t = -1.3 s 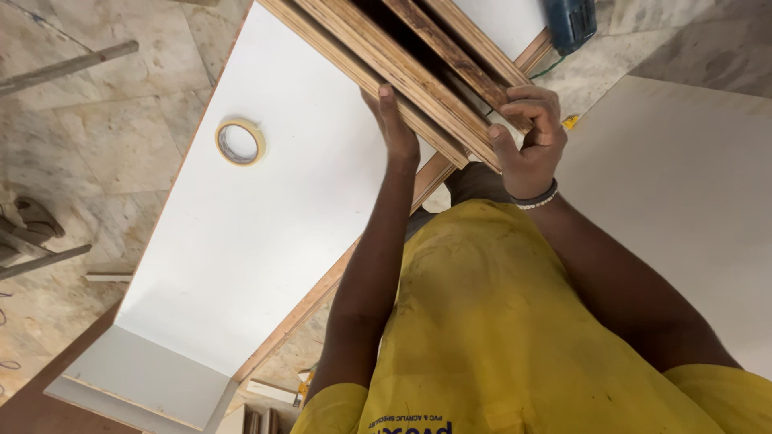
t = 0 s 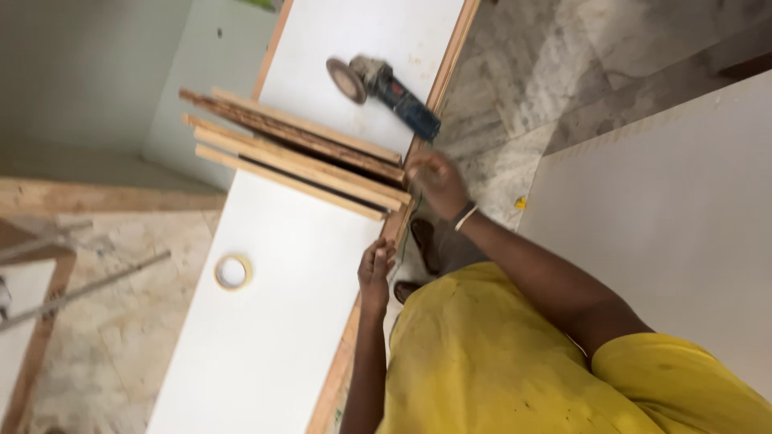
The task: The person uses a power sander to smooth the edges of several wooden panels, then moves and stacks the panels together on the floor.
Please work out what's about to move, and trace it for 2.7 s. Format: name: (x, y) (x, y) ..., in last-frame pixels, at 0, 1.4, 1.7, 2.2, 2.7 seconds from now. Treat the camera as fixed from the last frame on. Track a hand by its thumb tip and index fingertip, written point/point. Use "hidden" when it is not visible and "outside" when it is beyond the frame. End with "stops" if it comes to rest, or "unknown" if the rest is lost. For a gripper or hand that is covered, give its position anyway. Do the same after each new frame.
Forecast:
stack of plywood panels: (299, 153) (328, 172) (328, 169) (294, 152) (306, 104)
left hand: (378, 249)/(380, 239) (332, 179)/(312, 189) (330, 176)/(311, 188) (334, 179)/(314, 193) (456, 66)/(423, 74)
right hand: (410, 171)/(410, 166) (379, 89)/(359, 111) (370, 111)/(350, 123) (379, 121)/(363, 134) outside

